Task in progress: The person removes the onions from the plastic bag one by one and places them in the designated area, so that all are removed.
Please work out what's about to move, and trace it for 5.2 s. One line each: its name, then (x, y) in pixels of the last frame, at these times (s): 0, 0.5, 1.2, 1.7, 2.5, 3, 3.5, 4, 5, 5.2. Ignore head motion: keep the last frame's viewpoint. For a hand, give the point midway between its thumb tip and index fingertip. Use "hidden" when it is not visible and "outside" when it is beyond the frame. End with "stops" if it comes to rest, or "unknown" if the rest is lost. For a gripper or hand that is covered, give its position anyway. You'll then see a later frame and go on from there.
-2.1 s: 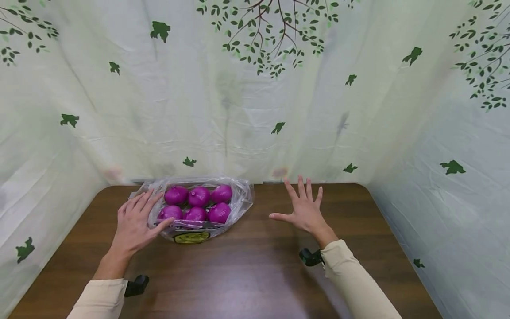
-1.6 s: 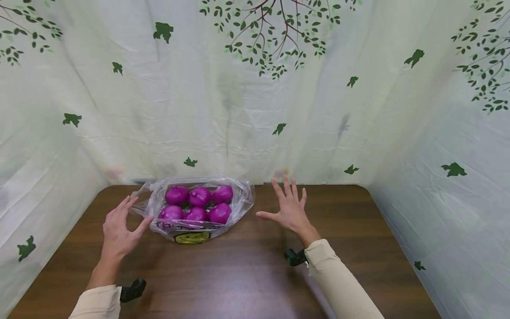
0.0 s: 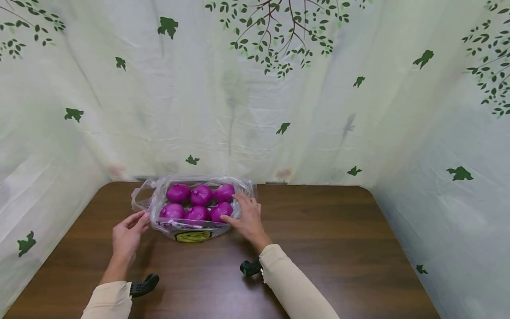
purple onion: (222, 212) (222, 212) (221, 212) (221, 212) (220, 211) (223, 208) (228, 205) (238, 208) (264, 218) (266, 224)
right hand: (220, 206) (215, 206) (214, 208) (214, 210) (213, 210) (216, 207) (221, 204) (231, 207) (257, 219) (259, 223)

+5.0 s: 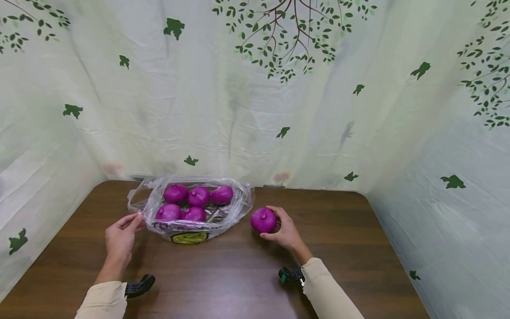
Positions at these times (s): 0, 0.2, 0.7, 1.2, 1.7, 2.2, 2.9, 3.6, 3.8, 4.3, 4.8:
purple onion: (264, 221) (265, 226) (267, 231) (266, 234) stops
right hand: (256, 221) (258, 226) (259, 231) (259, 233) (260, 234) (259, 230) (245, 206) (204, 206) (198, 208) (190, 211) (185, 214)

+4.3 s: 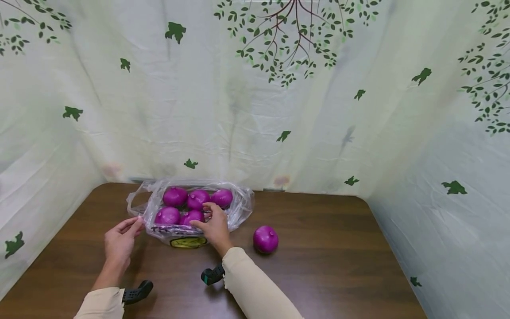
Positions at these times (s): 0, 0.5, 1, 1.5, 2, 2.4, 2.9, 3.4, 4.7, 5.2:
purple onion: (194, 221) (193, 221) (191, 222) (190, 223) (190, 224) (190, 220) (197, 218) (205, 221) (257, 223) (277, 223)
right hand: (189, 214) (185, 217) (183, 221) (182, 223) (182, 224) (179, 218) (187, 216) (197, 220) (249, 222) (269, 221)

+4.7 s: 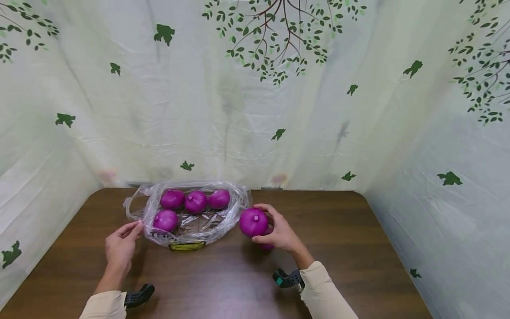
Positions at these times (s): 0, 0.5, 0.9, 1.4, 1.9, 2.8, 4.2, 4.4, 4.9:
purple onion: (253, 222) (274, 221) (286, 223) (292, 232) (291, 235) stops
right hand: (246, 222) (266, 220) (278, 222) (283, 232) (283, 236) (282, 237) (275, 209) (264, 206) (239, 202)

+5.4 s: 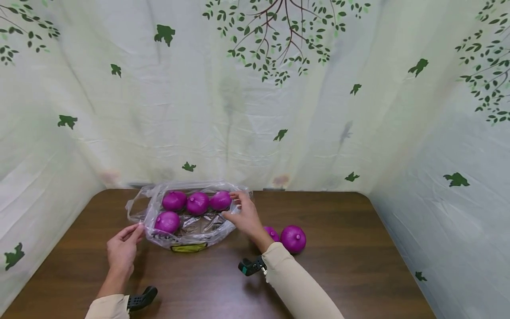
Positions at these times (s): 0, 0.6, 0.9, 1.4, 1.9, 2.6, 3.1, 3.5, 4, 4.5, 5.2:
purple onion: (167, 224) (167, 224) (167, 224) (167, 224) (167, 224) (167, 224) (166, 225) (165, 225) (169, 226) (172, 223) (188, 224)
right hand: (219, 203) (201, 209) (190, 214) (170, 218) (167, 220) (161, 223) (159, 223) (159, 224) (161, 224) (165, 221) (181, 223)

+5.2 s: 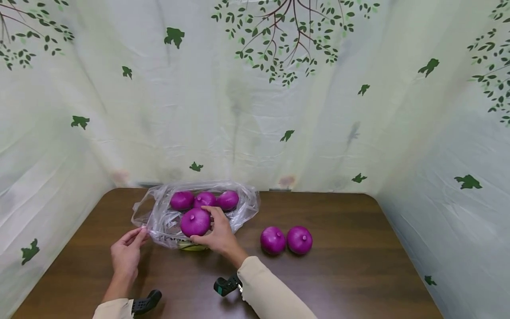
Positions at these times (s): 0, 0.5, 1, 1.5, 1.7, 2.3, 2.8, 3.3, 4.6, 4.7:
purple onion: (195, 223) (211, 224) (238, 224) (264, 222) (273, 221) (300, 225) (321, 228) (329, 235) (327, 240) (327, 240)
right hand: (189, 222) (204, 223) (229, 223) (256, 222) (265, 221) (292, 224) (313, 227) (321, 233) (318, 238) (318, 238)

